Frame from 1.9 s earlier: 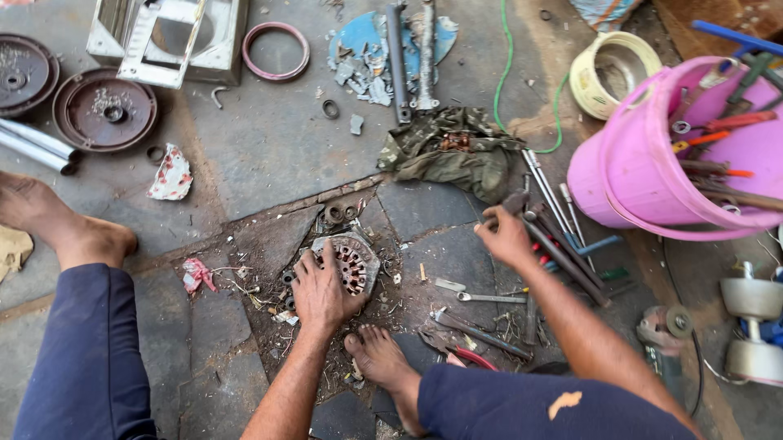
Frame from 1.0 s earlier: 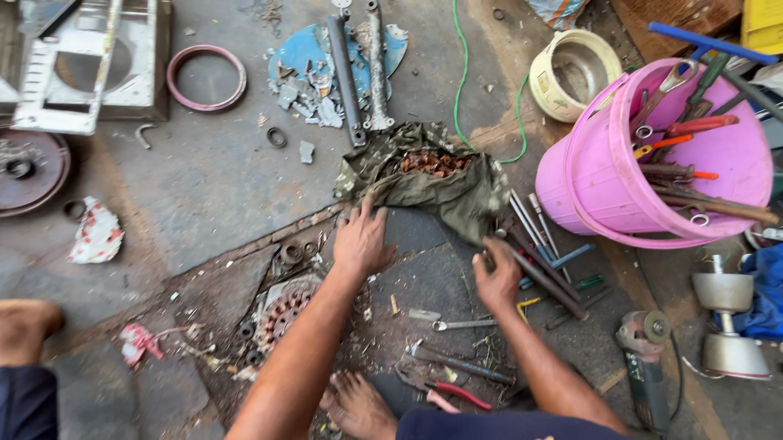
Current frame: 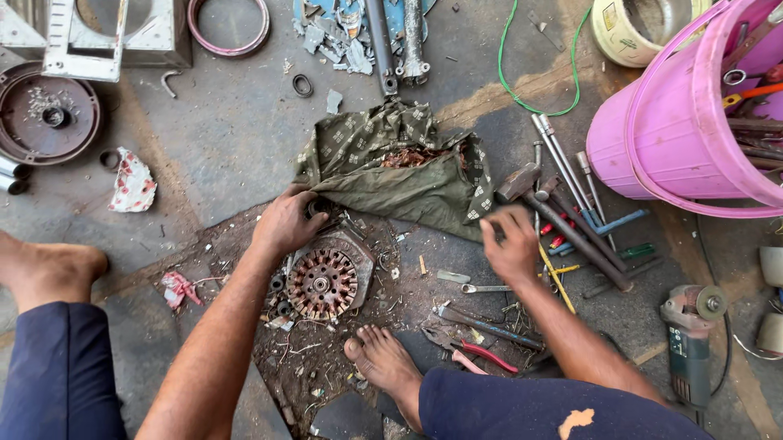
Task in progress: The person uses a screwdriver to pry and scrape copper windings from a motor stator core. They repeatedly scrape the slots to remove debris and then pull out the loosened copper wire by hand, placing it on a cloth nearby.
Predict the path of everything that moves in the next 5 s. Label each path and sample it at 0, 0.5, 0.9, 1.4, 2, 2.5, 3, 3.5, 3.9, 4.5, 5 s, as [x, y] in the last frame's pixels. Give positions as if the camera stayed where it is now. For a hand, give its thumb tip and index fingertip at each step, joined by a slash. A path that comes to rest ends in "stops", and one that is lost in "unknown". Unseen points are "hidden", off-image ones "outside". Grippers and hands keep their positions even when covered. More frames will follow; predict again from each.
green patterned cloth: [398, 171] [375, 175] [372, 212] [379, 214] [397, 214] [387, 211] stops
motor stator with shaft: [322, 284] [322, 284] [322, 284] [322, 284] [322, 284] [322, 284] [317, 273] [323, 278] [325, 279] [381, 268] [423, 272]
left hand: [325, 215]/[312, 193] [344, 224]/[327, 208] [383, 326]/[387, 279] [384, 306]/[384, 298] [382, 329]/[380, 319] [385, 326]/[379, 314] [340, 311]/[257, 281] [336, 307]/[271, 263] [334, 313]/[265, 266] [392, 308]/[331, 239] [425, 311]/[383, 246]
right hand: [486, 225]/[491, 220] [437, 223]/[438, 216] [425, 268]/[427, 266] [477, 219]/[482, 213] [521, 254]/[523, 244] [436, 276]/[439, 264] [409, 296]/[408, 281] [429, 288]/[432, 274] [451, 271]/[456, 254] [439, 261]/[439, 247] [441, 255]/[444, 248]

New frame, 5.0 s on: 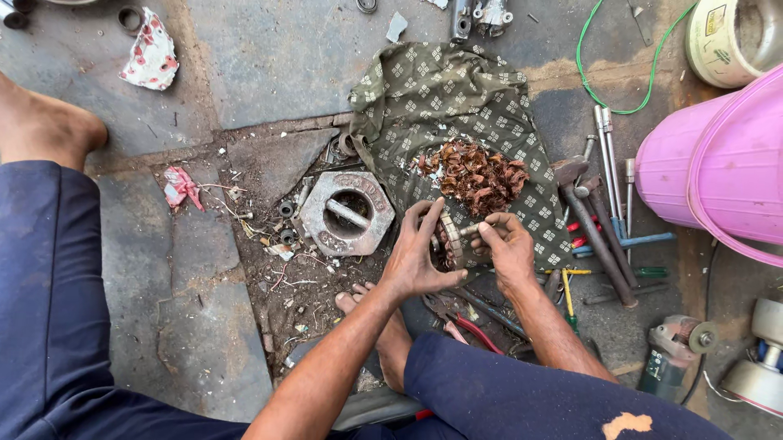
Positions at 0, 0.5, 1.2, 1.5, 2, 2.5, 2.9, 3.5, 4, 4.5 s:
motor stator with shaft: [449, 237] [440, 229] [442, 222] [444, 222] [446, 225] [438, 221] stops
long yellow screwdriver with green handle: [568, 297] [568, 297] [568, 297] [568, 297] [580, 311] [614, 292] [717, 309] [553, 297] [523, 309] [539, 298]
left hand: [461, 277]/[438, 199] [461, 266]/[432, 191] [455, 259]/[430, 184] [464, 256]/[429, 187] [466, 258]/[431, 186] [461, 256]/[426, 183] [465, 258]/[428, 183] [455, 264]/[429, 181] [460, 269]/[425, 186] [462, 261]/[432, 197]
right hand: [483, 226]/[486, 219] [474, 219]/[478, 211] [507, 232]/[512, 216] [589, 276]/[595, 268] [576, 327]/[588, 320] [628, 333]/[640, 325] [710, 352]/[698, 346] [589, 367]/[582, 327] [563, 370]/[548, 329] [574, 354]/[557, 311]

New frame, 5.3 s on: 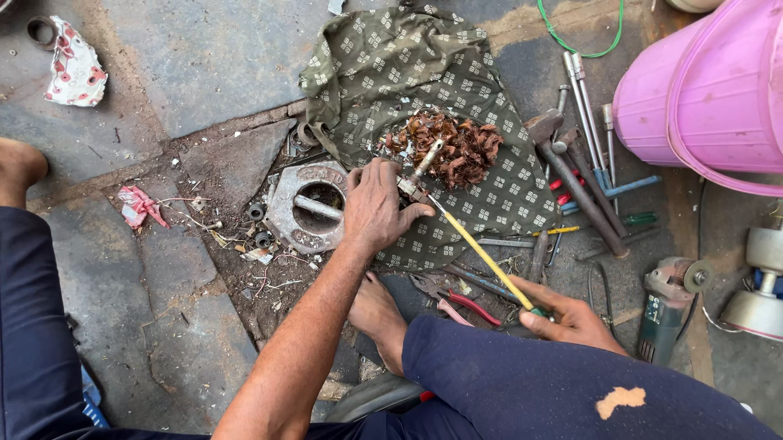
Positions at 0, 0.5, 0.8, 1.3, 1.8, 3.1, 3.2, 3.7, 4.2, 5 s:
long yellow screwdriver with green handle: [489, 262] [466, 245] [463, 263] [476, 271] [490, 271] [486, 264] [483, 263] [463, 264] [467, 268] [479, 273]
left hand: [437, 213]/[394, 170] [439, 207]/[396, 169] [439, 205]/[396, 172] [430, 221]/[413, 177] [416, 200]/[392, 164] [425, 216]/[401, 173] [426, 210]/[400, 174] [434, 194]/[399, 171] [428, 193]/[397, 170] [417, 213]/[390, 175]
right hand: [526, 320]/[516, 285] [481, 307]/[480, 271] [483, 318]/[478, 284] [496, 327]/[495, 292] [524, 327]/[513, 293] [523, 314]/[509, 284] [522, 314]/[511, 287] [484, 320]/[479, 287] [492, 328]/[487, 292] [521, 323]/[510, 294]

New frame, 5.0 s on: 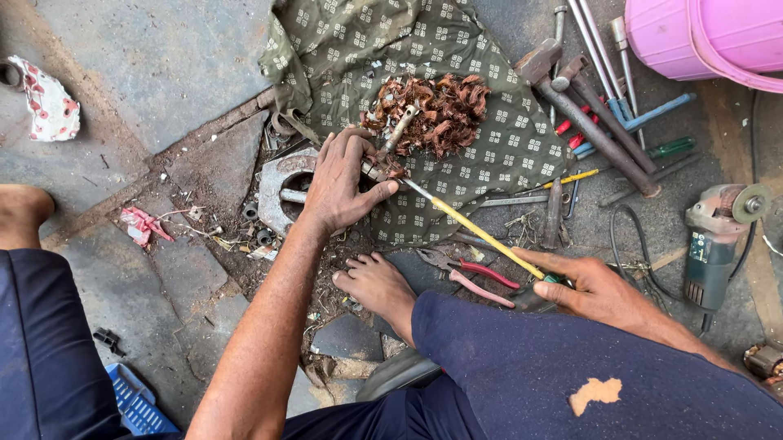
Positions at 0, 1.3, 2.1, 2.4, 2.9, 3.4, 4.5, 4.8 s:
long yellow screwdriver with green handle: [489, 241] [462, 226] [459, 234] [463, 234] [472, 245] [480, 233] [463, 232] [471, 232]
left hand: [401, 190]/[369, 153] [414, 179]/[367, 155] [399, 191]/[352, 120] [393, 180]/[354, 124] [406, 190]/[357, 136] [407, 204]/[358, 136] [407, 163]/[349, 134] [415, 190]/[360, 134]
right hand: [539, 292]/[528, 259] [480, 282]/[477, 246] [488, 290]/[482, 253] [493, 291]/[486, 254] [511, 309]/[504, 269] [522, 276]/[502, 238] [500, 289]/[489, 251] [503, 288]/[494, 252]

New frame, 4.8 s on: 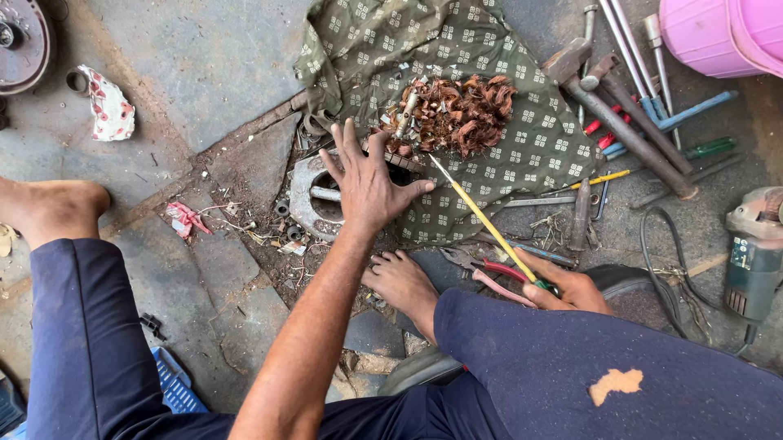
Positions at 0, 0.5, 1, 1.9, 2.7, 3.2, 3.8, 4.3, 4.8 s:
motor stator with shaft: [395, 153] [399, 156] [397, 157] [397, 152] [397, 167] hidden hidden [449, 122] [407, 151]
long yellow screwdriver with green handle: [494, 232] [497, 231] [491, 234] [478, 222] [506, 227] hidden hidden hidden [571, 132]
left hand: [437, 188]/[384, 134] [425, 189]/[387, 139] [423, 187]/[382, 136] [421, 186]/[385, 134] [387, 181]/[350, 146] [107, 148]/[101, 143] outside outside [288, 132]/[229, 90]
right hand: [526, 291]/[518, 254] [536, 288]/[525, 253] [529, 288]/[516, 252] [513, 276]/[504, 241] [466, 239]/[448, 214] [368, 164]/[362, 139] [392, 139]/[398, 115] [403, 129]/[410, 108] [515, 126]/[514, 103]

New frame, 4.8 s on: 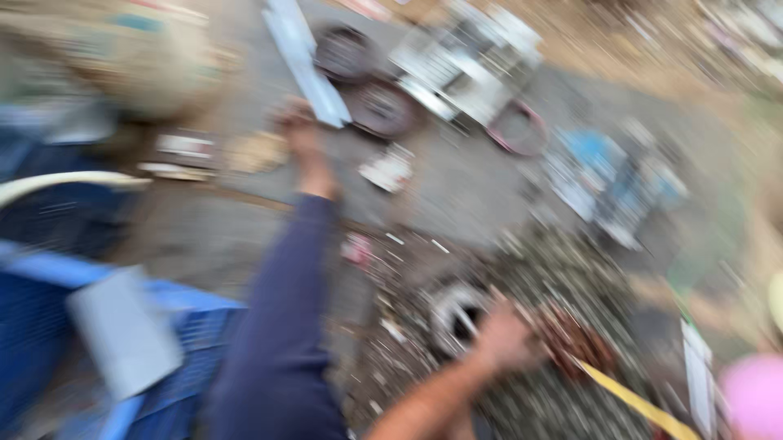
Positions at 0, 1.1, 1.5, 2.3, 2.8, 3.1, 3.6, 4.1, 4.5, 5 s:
motor stator with shaft: [533, 332] [551, 335] [544, 350] [529, 338] [529, 336] [539, 341] [549, 342] [554, 338] [557, 335] [555, 330]
long yellow screwdriver with green handle: [636, 401] [609, 420] [621, 436] outside [622, 425] [634, 412] [637, 416] [632, 405] [612, 408] [558, 394]
left hand: [465, 266]/[460, 225] [557, 371]/[547, 314] [546, 388]/[544, 327] [550, 373]/[521, 304] [556, 377]/[523, 306] [564, 382]/[530, 312] [572, 382]/[540, 315] [575, 378]/[544, 310] [580, 376]/[544, 309] [586, 366]/[539, 311]
right hand: [603, 371]/[601, 359] outside outside outside outside/[645, 439] outside/[660, 428] outside/[659, 429] outside/[652, 419] outside/[629, 430] [540, 438]/[553, 420]

